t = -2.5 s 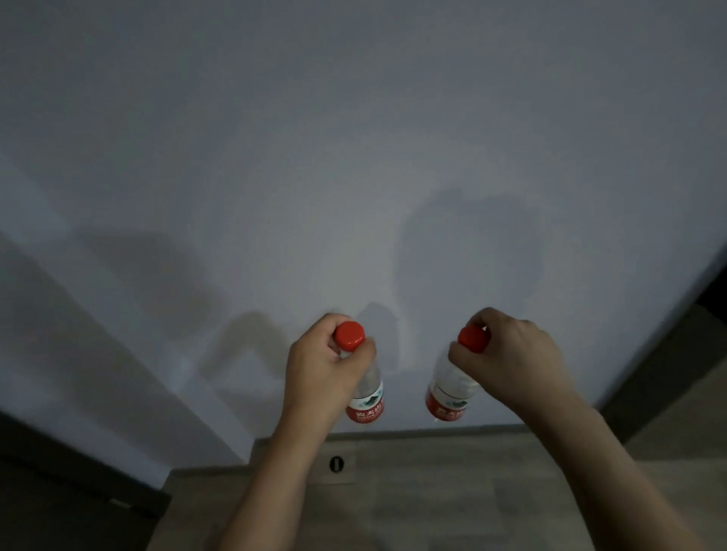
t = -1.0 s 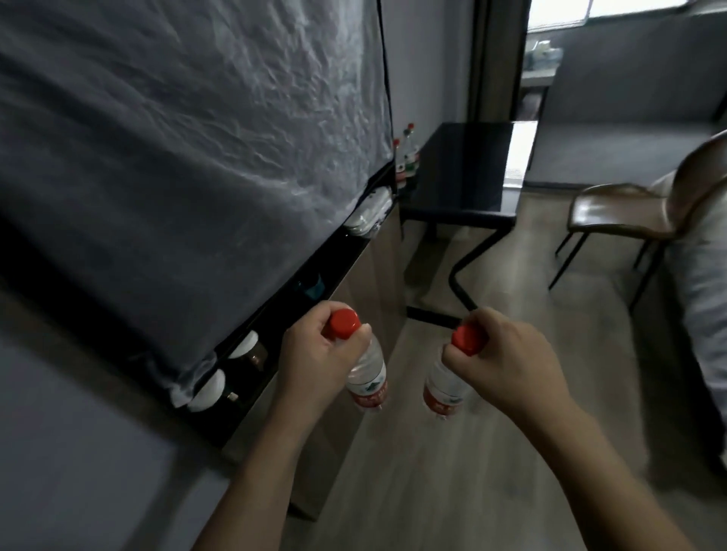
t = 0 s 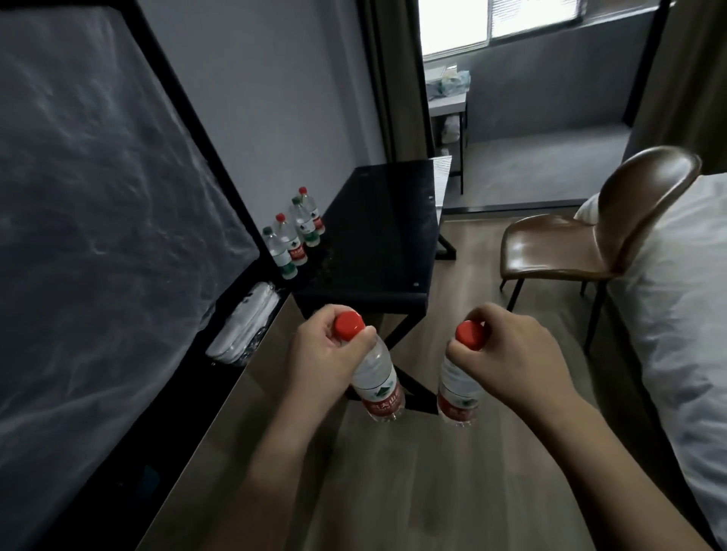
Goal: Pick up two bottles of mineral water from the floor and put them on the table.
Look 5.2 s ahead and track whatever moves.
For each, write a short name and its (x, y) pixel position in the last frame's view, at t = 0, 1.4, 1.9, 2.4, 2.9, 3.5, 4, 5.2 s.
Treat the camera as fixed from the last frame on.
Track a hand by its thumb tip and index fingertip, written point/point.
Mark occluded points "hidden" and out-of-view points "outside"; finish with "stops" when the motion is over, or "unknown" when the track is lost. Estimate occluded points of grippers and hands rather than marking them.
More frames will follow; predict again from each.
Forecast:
red-capped water bottle: (373, 371) (449, 130) (418, 132) (369, 142) (332, 150) (323, 162) (333, 157) (346, 149)
red-capped water bottle: (460, 378) (475, 142) (437, 142) (378, 141) (339, 157) (329, 163) (339, 159) (353, 139)
left hand: (374, 332)/(362, 329) (440, 134)/(436, 133) (414, 138)/(410, 139) (365, 153)/(360, 154) (329, 168)/(326, 167) (316, 181)/(313, 180) (330, 173)/(327, 173) (331, 184)/(321, 186)
right hand: (452, 345)/(466, 335) (467, 138)/(472, 136) (428, 138)/(432, 137) (374, 142)/(375, 141) (336, 167)/(335, 165) (323, 174)/(323, 174) (334, 170)/(335, 167) (336, 176)/(320, 168)

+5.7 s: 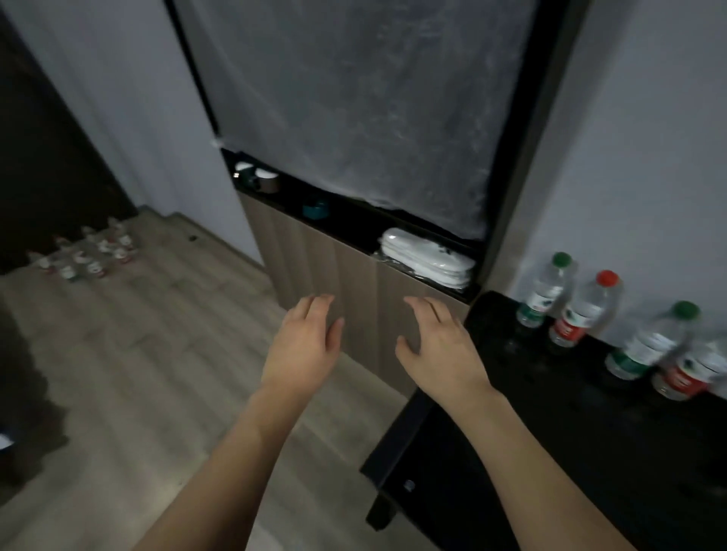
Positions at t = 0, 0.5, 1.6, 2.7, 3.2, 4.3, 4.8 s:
left hand: (337, 320)/(326, 298) (189, 314)/(178, 298) (2, 209)/outside outside outside outside (60, 223)/(58, 224)
right hand: (399, 337)/(406, 294) (261, 312)/(262, 275) (65, 204)/(64, 184) (1, 144)/(1, 132) outside (24, 142)/(28, 139) (80, 211)/(84, 208)

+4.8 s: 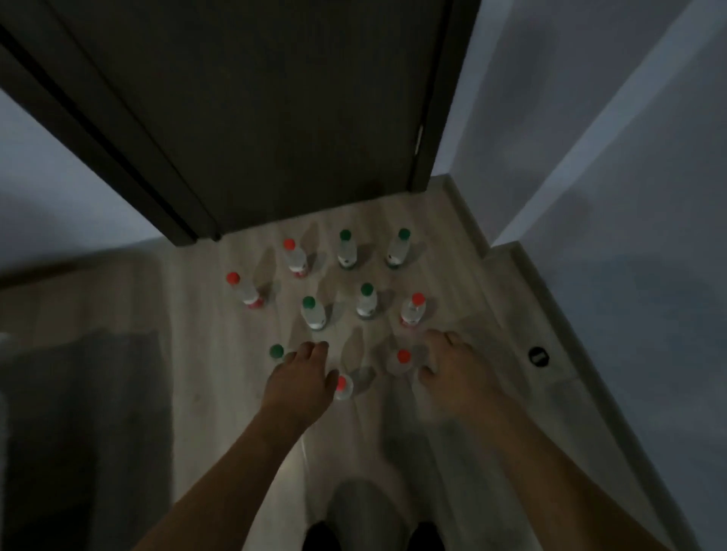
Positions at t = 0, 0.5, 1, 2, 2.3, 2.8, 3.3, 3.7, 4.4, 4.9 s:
red-capped water bottle: (342, 386) (353, 366) (377, 324) hidden hidden hidden hidden hidden hidden hidden
red-capped water bottle: (401, 360) (394, 364) (462, 352) hidden hidden hidden hidden hidden hidden hidden
left hand: (337, 368)/(324, 342) (351, 376)/(342, 365) (387, 305)/(364, 301) unknown
right hand: (418, 365)/(423, 331) (391, 358)/(400, 355) (475, 336)/(489, 326) unknown

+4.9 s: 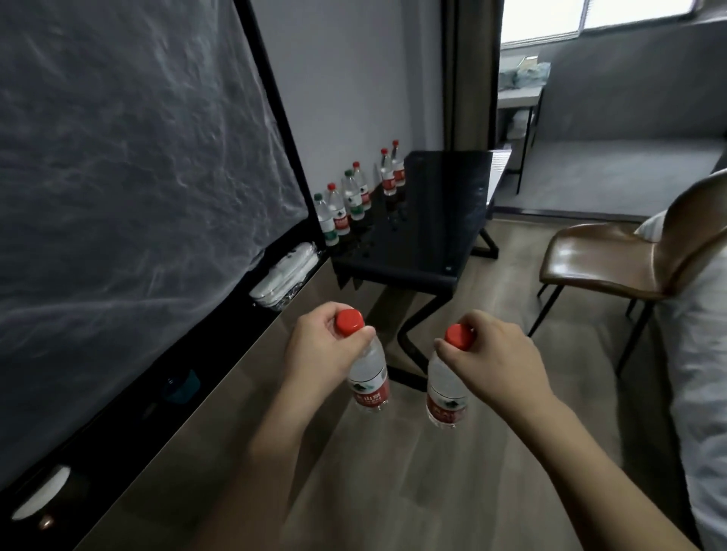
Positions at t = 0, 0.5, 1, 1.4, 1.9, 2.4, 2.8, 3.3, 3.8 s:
red-capped water bottle: (365, 364) (457, 243) (481, 154) (502, 135) (482, 126) (455, 114) (436, 125) (419, 137) (419, 137)
red-capped water bottle: (449, 379) (512, 257) (522, 167) (529, 150) (503, 135) (475, 116) (450, 125) (428, 133) (429, 131)
left hand: (372, 329)/(358, 325) (457, 216)/(452, 210) (486, 140)/(481, 138) (503, 118)/(499, 117) (480, 114)/(478, 111) (453, 106)/(450, 105) (434, 120)/(431, 118) (417, 136)/(416, 133) (418, 134)/(412, 133)
right hand: (435, 339)/(454, 340) (502, 229)/(519, 232) (516, 150)/(524, 151) (521, 133)/(528, 135) (496, 121)/(499, 123) (470, 106)/(472, 107) (444, 119)/(446, 120) (423, 128)/(424, 128) (425, 127)/(425, 125)

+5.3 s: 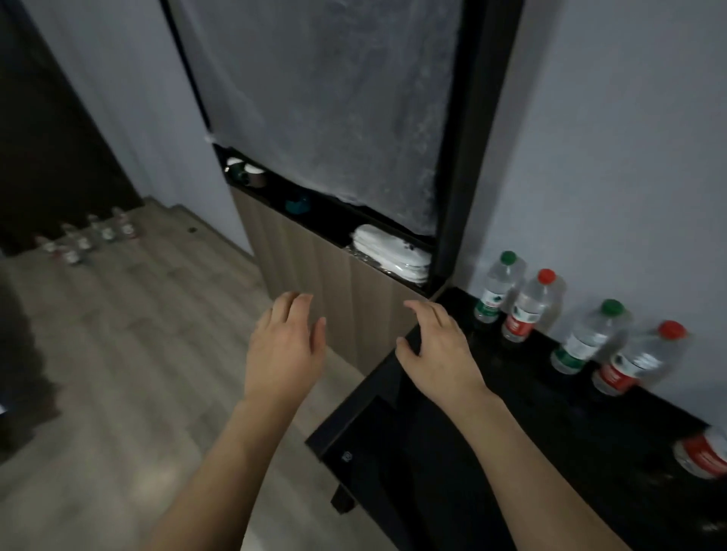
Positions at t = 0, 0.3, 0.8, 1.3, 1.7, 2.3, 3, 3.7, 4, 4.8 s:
left hand: (317, 320)/(306, 298) (215, 303)/(206, 285) (82, 265)/(78, 251) (33, 215)/(30, 205) outside outside outside outside outside (21, 181)/(26, 182)
right hand: (399, 337)/(406, 298) (290, 314)/(297, 276) (173, 277)/(182, 247) (106, 224)/(114, 203) (59, 186)/(66, 170) outside/(4, 141) outside outside outside (35, 175)/(40, 172)

